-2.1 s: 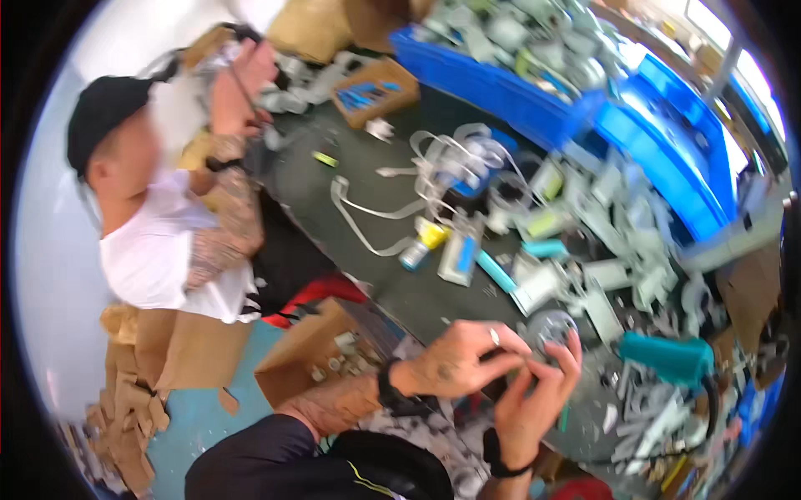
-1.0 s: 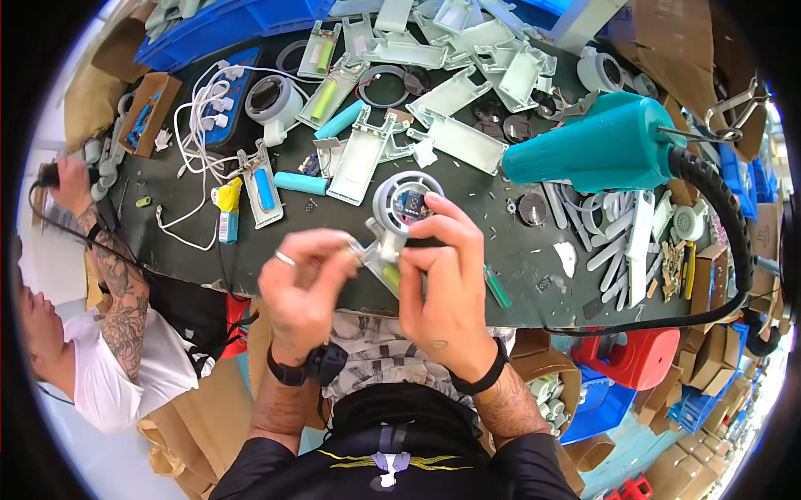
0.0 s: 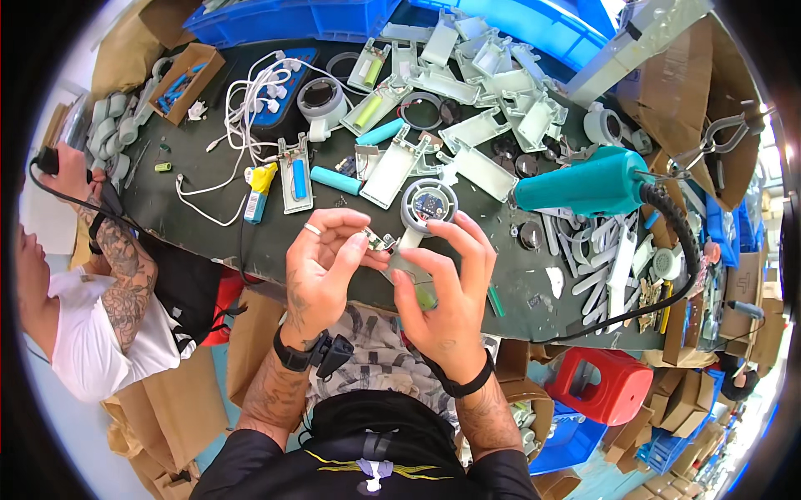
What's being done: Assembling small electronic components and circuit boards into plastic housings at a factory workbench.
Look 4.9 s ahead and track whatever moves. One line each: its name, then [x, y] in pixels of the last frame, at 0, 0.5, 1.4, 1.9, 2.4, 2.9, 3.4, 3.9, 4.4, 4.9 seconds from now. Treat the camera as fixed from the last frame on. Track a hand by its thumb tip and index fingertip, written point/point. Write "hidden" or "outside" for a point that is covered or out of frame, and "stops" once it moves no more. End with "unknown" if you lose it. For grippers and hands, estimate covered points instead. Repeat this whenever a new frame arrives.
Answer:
small circuit board: [378, 240] [387, 257] [387, 266] [384, 264] hidden hidden hidden hidden hidden hidden
small circuit board: hidden hidden hidden hidden hidden hidden hidden [665, 321] [426, 354] [359, 246]
left hand: [358, 237]/[363, 221] [369, 245]/[369, 237] [373, 261]/[373, 250] [370, 251]/[369, 250] [357, 250]/[368, 243] [340, 236]/[340, 261] [340, 242]/[341, 262] [350, 247]/[349, 258] [380, 313]/[395, 289] [339, 240]/[338, 226]
right hand: [404, 273]/[413, 255] [404, 261]/[408, 255] [392, 279]/[399, 260] [392, 286]/[408, 244] [541, 378]/[559, 379] [673, 299]/[672, 299] [654, 303]/[655, 304] [676, 321]/[676, 323] [430, 368]/[446, 363] [412, 282]/[411, 261]

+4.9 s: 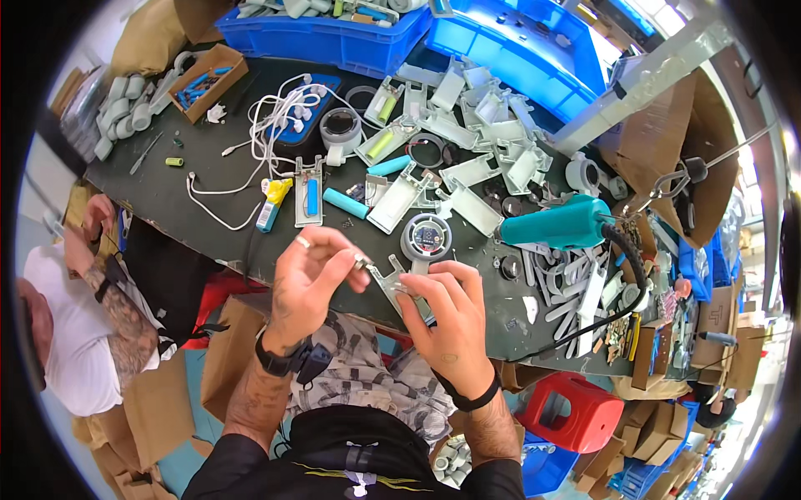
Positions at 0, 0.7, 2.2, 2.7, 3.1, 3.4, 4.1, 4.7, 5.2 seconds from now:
small circuit board: [363, 262] [384, 254] [377, 264] [385, 267] [388, 268] [391, 264] [391, 268] [383, 259] [380, 275]
left hand: [346, 255]/[346, 243] [375, 264]/[373, 247] [365, 261]/[365, 244] [375, 274]/[389, 251] [374, 277]/[392, 254] [376, 272]/[392, 250] [381, 282]/[384, 260] [376, 273]/[388, 249] [373, 276]/[389, 263]
right hand: [406, 299]/[409, 280] [396, 294]/[399, 284] [399, 274]/[404, 266] [399, 278]/[405, 269] [401, 278]/[405, 271] [400, 276]/[406, 268] [400, 279]/[409, 271] [420, 286]/[411, 268] [427, 277]/[415, 256]

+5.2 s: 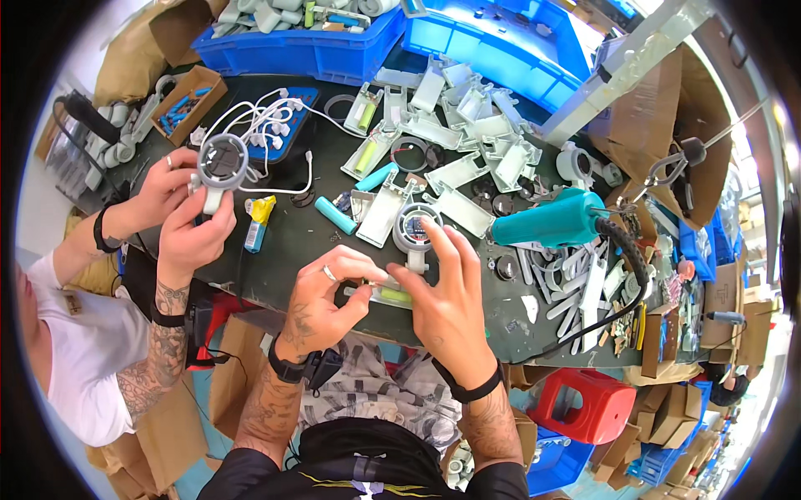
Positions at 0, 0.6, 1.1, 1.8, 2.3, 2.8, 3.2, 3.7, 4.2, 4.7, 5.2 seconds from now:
small circuit board: [370, 287] [370, 269] [369, 265] [373, 281] [376, 286] [376, 287] [376, 288] [376, 288] [377, 292] [374, 292] [370, 295]
left hand: [364, 289]/[378, 275] [359, 271]/[375, 255] [358, 269]/[363, 257] [356, 284]/[363, 268] [355, 289]/[364, 275] [356, 290]/[364, 278] [357, 292]/[365, 281] [358, 293]/[366, 281] [359, 298]/[368, 289] [357, 294]/[365, 278] [365, 305]/[366, 280]
right hand: [419, 285]/[404, 266] [411, 284]/[404, 261] [407, 291]/[400, 272] [402, 292]/[400, 281] [398, 291]/[400, 282] [397, 293]/[400, 284] [399, 293]/[404, 284] [398, 294]/[401, 285] [395, 297]/[396, 287] [397, 297]/[398, 281] [392, 299]/[395, 287]

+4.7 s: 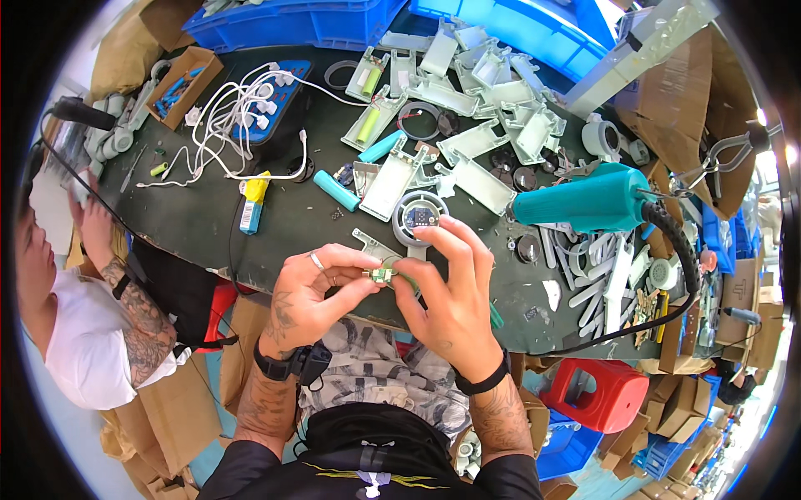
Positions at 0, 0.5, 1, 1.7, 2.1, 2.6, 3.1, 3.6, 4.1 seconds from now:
small grey fan with open base and green battery: [417, 230] [417, 230] [417, 230] [408, 234] [413, 263] [416, 248] [403, 242] [394, 256] [388, 265]
small circuit board: [380, 275] [375, 279] [375, 276] [375, 275] [392, 309] [380, 289] stops
left hand: [362, 277]/[370, 259] [371, 289]/[372, 262] [372, 287]/[372, 260] [372, 286]/[370, 260] [380, 317]/[386, 290] [375, 303]/[376, 272] [376, 302]/[377, 272] [374, 306]/[384, 271] [372, 301]/[384, 271]
right hand: [406, 280]/[407, 263] [401, 283]/[403, 270] [402, 281]/[404, 272] [404, 264]/[439, 200] [411, 304]/[459, 261] [406, 323]/[474, 271] [395, 320]/[458, 256] [402, 326]/[470, 255] [400, 321]/[460, 253]

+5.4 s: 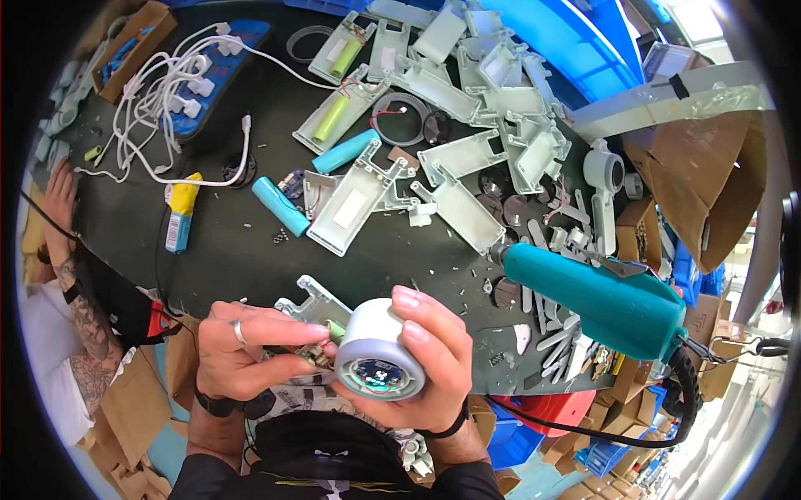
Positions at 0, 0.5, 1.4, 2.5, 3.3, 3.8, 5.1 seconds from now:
small grey fan with open base and green battery: [370, 345] [388, 345] [357, 336] [403, 305] [377, 332] [374, 333] [374, 339]
small circuit board: [315, 354] [334, 343] [304, 320] [355, 305] [332, 331] [329, 328] [324, 328]
left hand: [311, 366]/[316, 331] [321, 352]/[336, 323] [301, 333]/[307, 301] [333, 321]/[344, 281] [324, 341]/[334, 312] [322, 337]/[330, 309] [314, 338]/[324, 313]
right hand: [335, 375]/[402, 324] [347, 365]/[420, 318] [336, 354]/[396, 304] [367, 319]/[423, 273] [350, 346]/[409, 299] [347, 349]/[404, 303] [344, 354]/[404, 309]

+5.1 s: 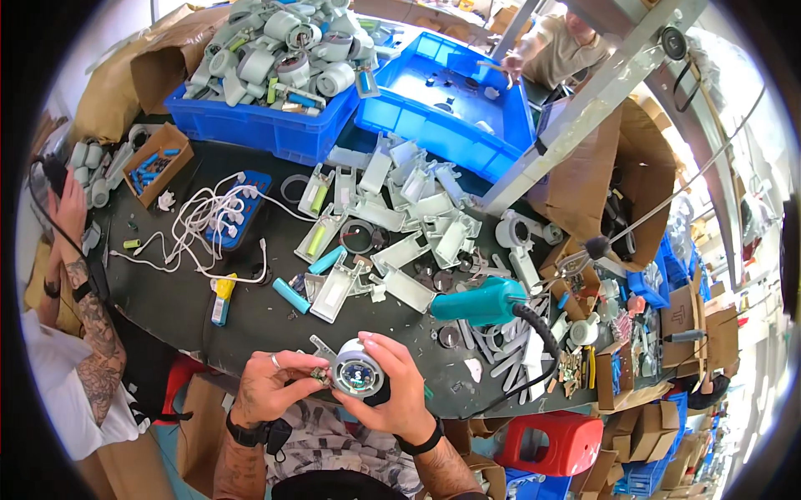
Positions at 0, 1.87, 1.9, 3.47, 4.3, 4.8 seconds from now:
small grey fan with open base and green battery: [354, 369] [371, 386] [367, 387] [246, 443] hidden hidden
left hand: [315, 383]/[320, 363] [346, 424]/[341, 388] [339, 423]/[337, 390] [244, 450]/[255, 454] [246, 417]/[243, 419] [313, 380]/[309, 356]
right hand: [337, 390]/[367, 340] [406, 398]/[396, 344] [400, 400]/[393, 345] [256, 412]/[256, 406] [385, 451]/[387, 454] [476, 477]/[472, 477]

